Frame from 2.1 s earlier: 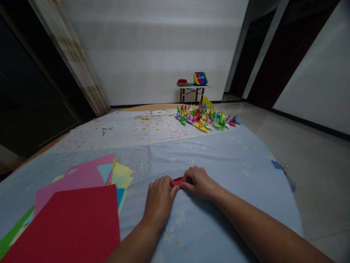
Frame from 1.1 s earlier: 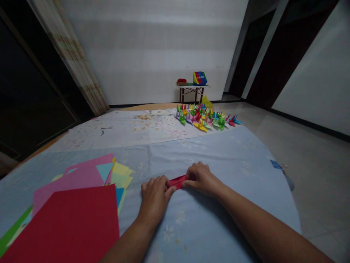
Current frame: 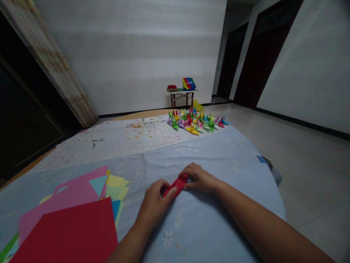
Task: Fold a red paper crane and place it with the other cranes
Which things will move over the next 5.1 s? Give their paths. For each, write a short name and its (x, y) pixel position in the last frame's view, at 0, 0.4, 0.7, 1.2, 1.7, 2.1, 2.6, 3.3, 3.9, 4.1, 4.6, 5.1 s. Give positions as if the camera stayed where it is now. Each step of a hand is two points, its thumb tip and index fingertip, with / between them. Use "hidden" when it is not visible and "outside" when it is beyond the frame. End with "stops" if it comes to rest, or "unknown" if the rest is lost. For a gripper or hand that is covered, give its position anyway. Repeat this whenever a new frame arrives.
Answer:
partly folded red paper crane: (177, 186) (170, 188) (166, 179) (163, 177) (165, 177) (165, 176) (163, 175) stops
left hand: (174, 188)/(172, 191) (170, 182)/(166, 181) (165, 178)/(163, 175) (162, 177)/(160, 177) (163, 178)/(162, 178) (163, 178)/(162, 177) (165, 179)/(162, 183) (164, 180)/(164, 179) (167, 183)/(167, 181) (165, 182)/(166, 180) stops
right hand: (184, 190)/(179, 179) (180, 182)/(176, 165) (176, 173)/(176, 173) (166, 175)/(169, 177) (166, 176)/(170, 176) (169, 176)/(171, 176) (167, 179)/(169, 180) (167, 178)/(167, 179) (169, 179)/(169, 181) (168, 179)/(167, 181) (166, 176)/(166, 177) (166, 175)/(165, 177)

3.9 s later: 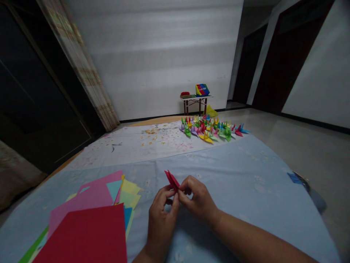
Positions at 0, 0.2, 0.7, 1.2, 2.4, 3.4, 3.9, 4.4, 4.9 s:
partly folded red paper crane: (176, 186) (175, 186) (175, 185) (175, 186) (178, 186) (179, 189) (178, 191) (178, 194) (180, 199)
left hand: (179, 197)/(180, 195) (177, 196)/(178, 193) (178, 196)/(179, 192) (178, 196)/(178, 192) (177, 196)/(174, 187) (176, 190)/(176, 181) (177, 191)/(176, 186) (177, 192)/(175, 190) (181, 194)/(180, 191)
right hand: (181, 192)/(181, 194) (180, 193)/(179, 194) (178, 189)/(178, 190) (178, 188)/(178, 189) (178, 188)/(181, 187) (182, 192)/(180, 188) (177, 191)/(179, 188) (176, 191)/(179, 190) (179, 192)/(182, 194)

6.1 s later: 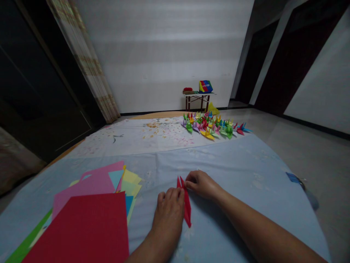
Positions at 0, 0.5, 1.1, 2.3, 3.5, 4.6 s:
left hand: (178, 203)/(185, 191) (179, 204)/(184, 191) (178, 205)/(184, 190) (180, 213)/(188, 197) (175, 206)/(190, 194) (175, 210)/(189, 196)
right hand: (185, 185)/(186, 186) (183, 184)/(187, 183) (181, 180)/(185, 181) (178, 181)/(183, 179) (190, 203)/(187, 201) (194, 231)/(184, 216)

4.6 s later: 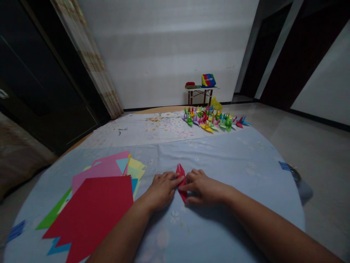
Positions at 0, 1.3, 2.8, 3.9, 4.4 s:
left hand: (173, 190)/(186, 179) (171, 189)/(186, 176) (181, 180)/(180, 184) (179, 179)/(178, 183) (179, 178)/(177, 181)
right hand: (187, 205)/(180, 194) (191, 188)/(181, 182) (185, 179)/(188, 182) (185, 179)/(187, 180) (184, 177)/(187, 179)

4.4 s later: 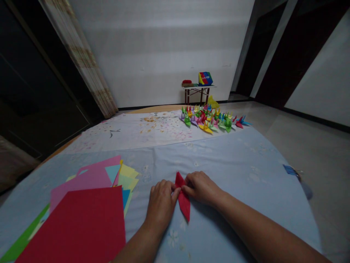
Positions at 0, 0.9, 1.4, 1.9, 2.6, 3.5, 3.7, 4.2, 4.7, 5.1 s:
left hand: (178, 189)/(176, 192) (179, 189)/(180, 182) (180, 190)/(183, 186) stops
right hand: (184, 187)/(187, 188) (184, 185)/(187, 187) (184, 186)/(187, 185) (185, 183)/(185, 184) (186, 179)/(182, 181) (182, 177)/(179, 179) (182, 178)/(179, 179) (186, 172)/(181, 171) (185, 181)/(180, 175) (184, 183)/(180, 181)

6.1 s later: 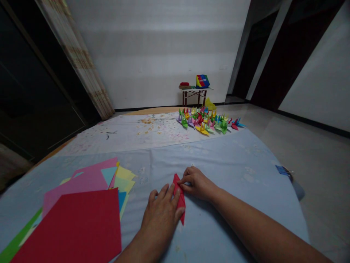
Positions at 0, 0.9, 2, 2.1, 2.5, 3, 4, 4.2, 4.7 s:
partly folded red paper crane: (180, 197) (179, 198) (175, 191) (177, 194) (179, 199) (178, 198) (175, 188) stops
left hand: (182, 207)/(181, 191) (180, 193)/(181, 194) (170, 180)/(168, 179) (172, 182)/(168, 179) (172, 195)/(176, 193) (174, 211)/(180, 202) (173, 192)/(172, 198) stops
right hand: (180, 187)/(177, 185) (181, 186)/(178, 183) (183, 193)/(175, 187) (181, 195)/(176, 191) (183, 199)/(177, 199) (184, 201)/(180, 200) (180, 191)/(184, 194) (180, 190)/(184, 194) (179, 191)/(182, 192)

